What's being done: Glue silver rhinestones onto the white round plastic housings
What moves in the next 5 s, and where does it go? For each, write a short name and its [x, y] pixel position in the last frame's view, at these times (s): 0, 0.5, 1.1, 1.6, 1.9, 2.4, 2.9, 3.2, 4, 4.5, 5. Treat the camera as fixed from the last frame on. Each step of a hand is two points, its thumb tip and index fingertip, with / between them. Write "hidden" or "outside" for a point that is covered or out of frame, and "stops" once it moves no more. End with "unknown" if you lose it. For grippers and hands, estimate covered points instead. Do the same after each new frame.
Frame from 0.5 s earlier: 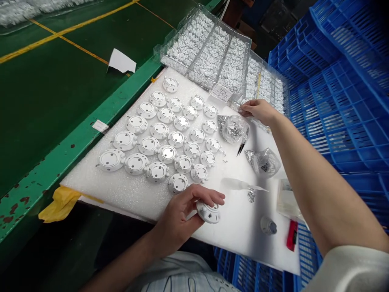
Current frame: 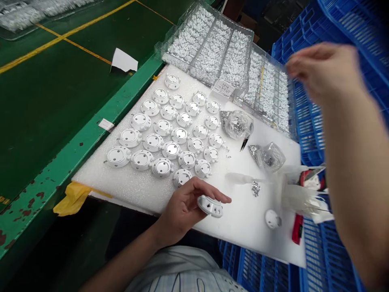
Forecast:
white round plastic housing: [210, 206] [210, 208] [225, 215] [225, 217] [224, 218] [224, 217] [225, 217] [223, 218] [227, 214] [234, 216] [235, 215]
small white plastic piece: hidden [271, 211] [244, 214] [237, 216] [236, 217] [234, 215] [234, 213] [233, 212] [234, 210] [238, 211] [237, 211]
left hand: [219, 210]/[217, 204] [219, 211]/[214, 204] [230, 216]/[231, 214] [227, 216]/[231, 217] [227, 218]/[231, 219] [225, 216]/[231, 218] [226, 216]/[231, 218] [224, 216]/[231, 218] [228, 218]/[231, 213] [236, 228]/[241, 203] [239, 228]/[246, 211]
right hand: [309, 43]/[285, 76] [270, 211]/[276, 208] [241, 216]/[247, 214] [235, 221]/[242, 220] [233, 220]/[241, 219] [234, 219]/[238, 219] [236, 217]/[237, 217] [235, 219]/[239, 220] [236, 219]/[240, 213] [238, 217]/[245, 214] [238, 214]/[250, 211]

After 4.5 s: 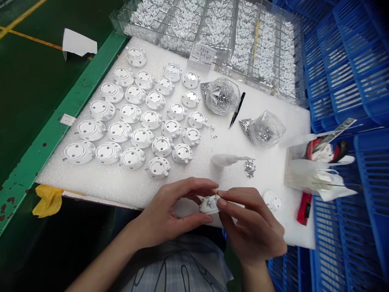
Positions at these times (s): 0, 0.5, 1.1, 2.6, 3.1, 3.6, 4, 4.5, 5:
white round plastic housing: [210, 205] [210, 205] [210, 208] [219, 221] [216, 218] [216, 220] [214, 222] stops
small white plastic piece: [215, 200] [213, 200] [217, 204] [224, 214] [221, 211] [221, 214] [219, 216] [222, 217] [222, 218]
left hand: [213, 219]/[219, 189] [214, 219]/[223, 199] [214, 222]/[226, 203] [221, 245]/[230, 210] [216, 242]/[226, 209] [217, 247]/[229, 214] [220, 246]/[228, 213] [211, 251]/[228, 213] [214, 251]/[227, 214]
right hand: [219, 205]/[218, 203] [218, 203]/[223, 199] [219, 208]/[222, 205] [226, 215]/[230, 219] [223, 214]/[226, 214] [224, 216]/[227, 214] [225, 220]/[219, 220] [225, 219]/[229, 218] [226, 219]/[226, 223]

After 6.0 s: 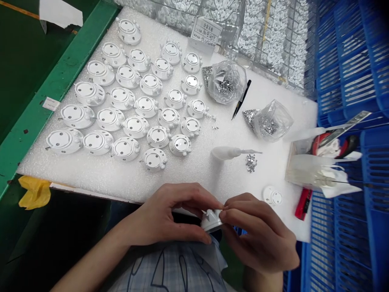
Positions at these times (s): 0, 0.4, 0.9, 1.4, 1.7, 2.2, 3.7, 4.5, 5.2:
white round plastic housing: [211, 221] [214, 222] [213, 223] [212, 224] [211, 225] [211, 222] [210, 195] [213, 196] [213, 195]
translucent glue bottle: [226, 152] [226, 152] [226, 152] [226, 152] [226, 152] [226, 152] [302, 154] [287, 197] [288, 195]
left hand: [214, 252]/[226, 214] [207, 251]/[229, 212] [204, 253]/[228, 213] [203, 259]/[225, 216] [203, 259]/[223, 214] [211, 253]/[223, 215] [207, 187]/[207, 181] [212, 185]/[208, 180] [212, 185]/[208, 180]
right hand: [222, 217]/[216, 219] [223, 218]/[229, 218] [224, 219]/[227, 223] [223, 220]/[225, 223] [222, 224]/[222, 221] [222, 219]/[217, 220] [346, 162]/[291, 156] [273, 179]/[271, 208] [276, 178]/[274, 204]

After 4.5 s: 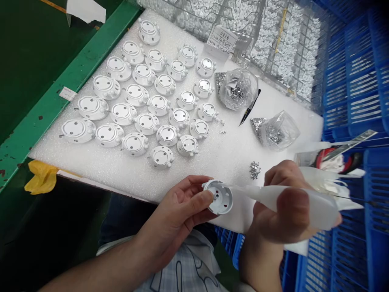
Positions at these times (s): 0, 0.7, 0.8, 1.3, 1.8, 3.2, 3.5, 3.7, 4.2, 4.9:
translucent glue bottle: [295, 204] [296, 203] [296, 203] [298, 204] [320, 167] [239, 155] stops
thin metal rod: [363, 202] [363, 202] [363, 202] [363, 202] [363, 202] hidden hidden [265, 196] [261, 190] [263, 189]
right hand: [284, 185]/[276, 215] [286, 185]/[279, 211] [285, 185]/[280, 212] [290, 188]/[287, 218] [344, 163]/[293, 170] unknown

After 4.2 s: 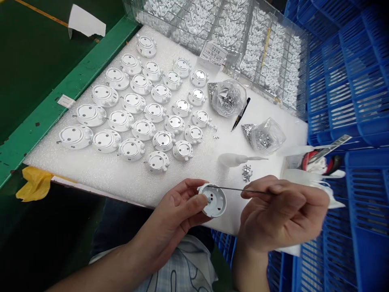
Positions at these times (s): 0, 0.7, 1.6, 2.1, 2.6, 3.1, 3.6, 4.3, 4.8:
white round plastic housing: [213, 200] [212, 199] [207, 194] [211, 199] [212, 194] [212, 198] [211, 200] [211, 203] [210, 205]
thin metal rod: [249, 191] [250, 190] [383, 225] [330, 202] stops
left hand: [213, 191]/[210, 187] [214, 189]/[210, 186] [203, 182]/[200, 185] [213, 189]/[209, 184] [216, 199]/[220, 183] [217, 202]/[222, 192] [213, 204]/[220, 193] [212, 207]/[223, 195] [211, 211]/[219, 197]
right hand: [295, 193]/[274, 193] [296, 191]/[274, 193] outside [280, 196]/[280, 186] [218, 194]/[219, 190] [216, 199]/[219, 198] [215, 202]/[217, 201] [215, 207]/[220, 202] [216, 207]/[219, 204]

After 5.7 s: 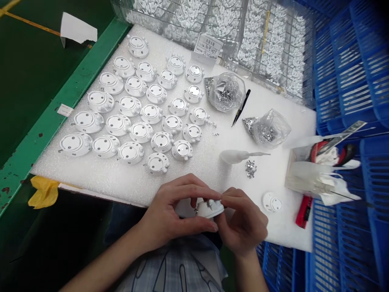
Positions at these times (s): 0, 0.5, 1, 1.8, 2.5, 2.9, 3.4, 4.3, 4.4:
white round plastic housing: [210, 209] [210, 208] [203, 210] [185, 187] [179, 173] stops
white round plastic housing: [272, 202] [272, 202] [272, 202] [272, 202] [272, 202] [245, 201] [207, 213] [204, 206] [205, 205]
translucent glue bottle: [233, 157] [233, 157] [233, 157] [233, 157] [233, 157] [233, 157] [233, 159] [244, 137] [244, 137]
left hand: [225, 234]/[224, 200] [221, 231]/[222, 201] [211, 221]/[215, 195] [179, 193]/[188, 178] [202, 200]/[221, 201] [214, 206]/[230, 198] [204, 204]/[217, 210] [203, 204]/[213, 206] [203, 203]/[214, 204]
right hand: [215, 205]/[215, 206] [215, 205]/[214, 211] [218, 203]/[219, 196] [225, 196]/[220, 194] [283, 213]/[296, 202] [240, 208]/[255, 186] [233, 166]/[247, 151] [262, 173]/[260, 172] [257, 173]/[252, 172]

